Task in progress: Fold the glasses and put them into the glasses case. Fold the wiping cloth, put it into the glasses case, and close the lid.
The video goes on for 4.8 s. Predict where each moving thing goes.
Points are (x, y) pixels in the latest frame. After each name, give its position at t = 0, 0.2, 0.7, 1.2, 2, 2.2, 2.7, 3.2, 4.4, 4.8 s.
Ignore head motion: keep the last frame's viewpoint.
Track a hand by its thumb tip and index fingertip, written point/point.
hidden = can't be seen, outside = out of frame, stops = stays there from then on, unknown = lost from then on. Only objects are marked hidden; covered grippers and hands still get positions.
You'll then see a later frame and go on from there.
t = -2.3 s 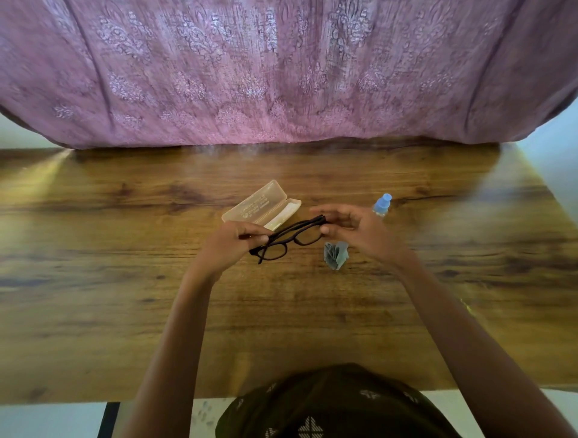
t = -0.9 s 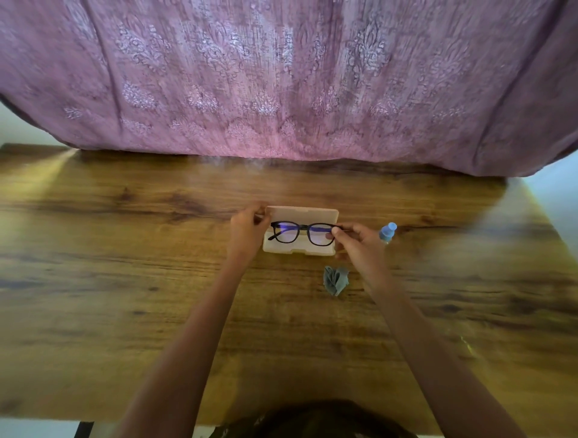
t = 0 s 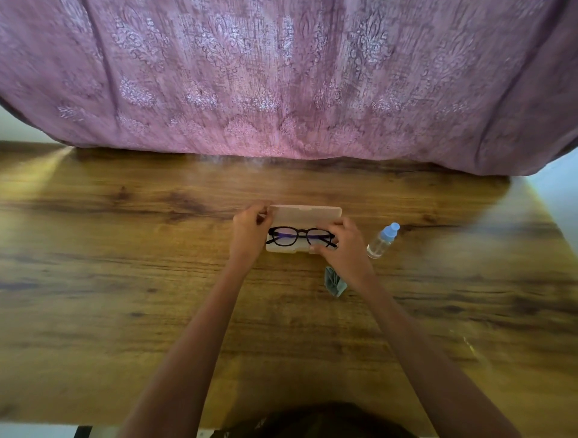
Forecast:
gray wiping cloth: (335, 282) (335, 282) (336, 279) (329, 253) (321, 252) (315, 255) (317, 250) stops
left hand: (270, 210)/(270, 202) (270, 209)/(269, 201) (272, 216)/(266, 197) (324, 262)/(326, 232) (307, 232)/(316, 237) (301, 230)/(310, 233) (310, 260)/(303, 220) (306, 243)/(311, 230) (306, 244)/(307, 223) (298, 238)/(310, 232)
right hand: (309, 246)/(319, 223) (309, 248)/(320, 223) (332, 286)/(334, 264) (332, 246)/(333, 241) (326, 242)/(328, 222) (325, 247)/(325, 228) (328, 252)/(325, 231) (330, 241)/(329, 232) (336, 241)/(326, 238) (332, 249)/(329, 247)

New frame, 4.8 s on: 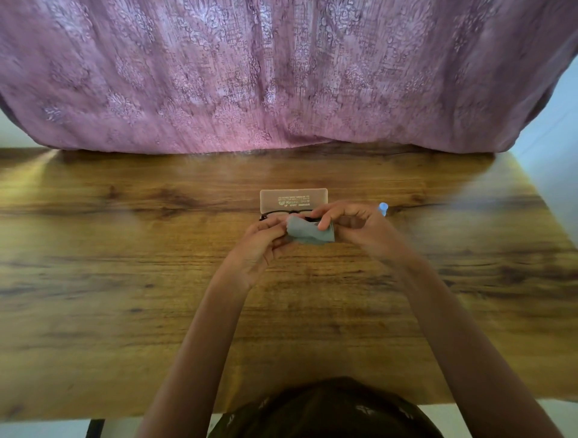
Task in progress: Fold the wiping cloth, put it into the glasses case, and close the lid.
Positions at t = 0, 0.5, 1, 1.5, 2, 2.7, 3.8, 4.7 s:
translucent glasses case: (294, 204) (294, 204) (294, 204) (295, 209) (295, 210) (291, 215) (291, 216) (290, 222)
gray wiping cloth: (310, 230) (307, 227) (306, 219) (322, 223) (337, 223) (285, 211) (301, 221) hidden
left hand: (290, 224)/(301, 217) (295, 224)/(297, 215) (292, 216)/(292, 208) (285, 220)/(253, 198) (283, 224)/(266, 207) (284, 240)/(259, 212) (284, 240)/(259, 211) (281, 234)/(266, 207)
right hand: (324, 231)/(319, 229) (324, 223)/(320, 211) (313, 223)/(314, 216) (324, 219)/(326, 211) (336, 210)/(338, 203) (291, 203)/(294, 195) (296, 238)/(304, 178) (315, 235)/(306, 209)

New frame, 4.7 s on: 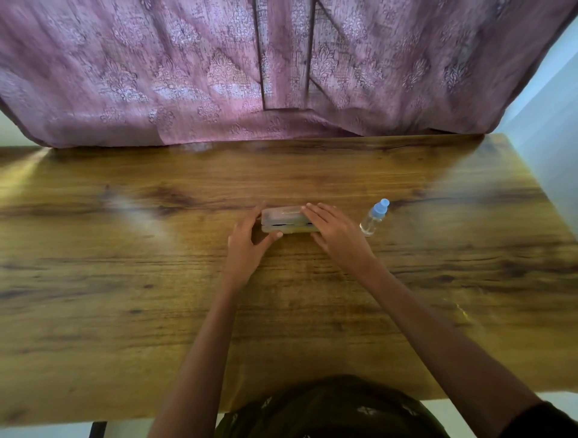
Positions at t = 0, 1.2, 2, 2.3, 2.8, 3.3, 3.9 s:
translucent glasses case: (290, 219) (286, 204) (293, 194) stops
small clear spray bottle with blue cap: (375, 217) (375, 217) (375, 217) (375, 217) (377, 211) (341, 187) (340, 187)
left hand: (280, 231)/(265, 204) (275, 220)/(267, 198) (274, 208)/(267, 188) stops
right hand: (315, 232)/(306, 206) (311, 216)/(308, 189) (333, 188)/(331, 177) (354, 216)/(378, 189) (355, 229)/(369, 215) (330, 204)/(344, 188) (332, 212)/(352, 189)

